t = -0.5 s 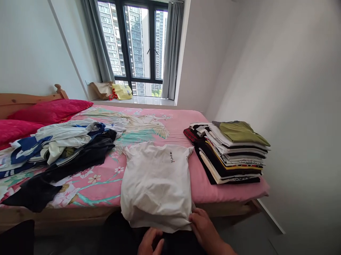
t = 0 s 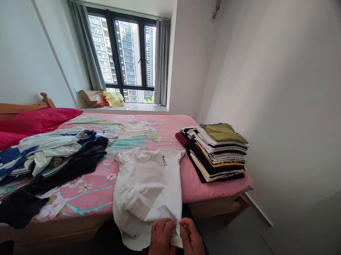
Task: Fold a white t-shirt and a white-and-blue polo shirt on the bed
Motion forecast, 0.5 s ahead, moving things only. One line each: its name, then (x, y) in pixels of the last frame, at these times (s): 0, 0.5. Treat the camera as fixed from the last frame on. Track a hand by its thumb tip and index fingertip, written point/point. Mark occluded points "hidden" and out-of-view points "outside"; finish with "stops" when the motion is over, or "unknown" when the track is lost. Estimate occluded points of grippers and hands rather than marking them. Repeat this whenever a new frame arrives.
left hand: (171, 240)/(177, 227) (131, 222)/(139, 208)
right hand: (182, 227)/(179, 225) (206, 221)/(204, 218)

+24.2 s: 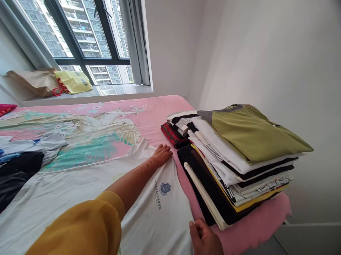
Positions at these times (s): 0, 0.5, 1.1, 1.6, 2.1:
white t-shirt: (117, 209) (108, 208) (106, 215) (83, 249) (96, 251)
left hand: (171, 155)/(170, 157) (167, 154)/(168, 150) (142, 150)/(141, 149) (193, 236)/(191, 208) outside

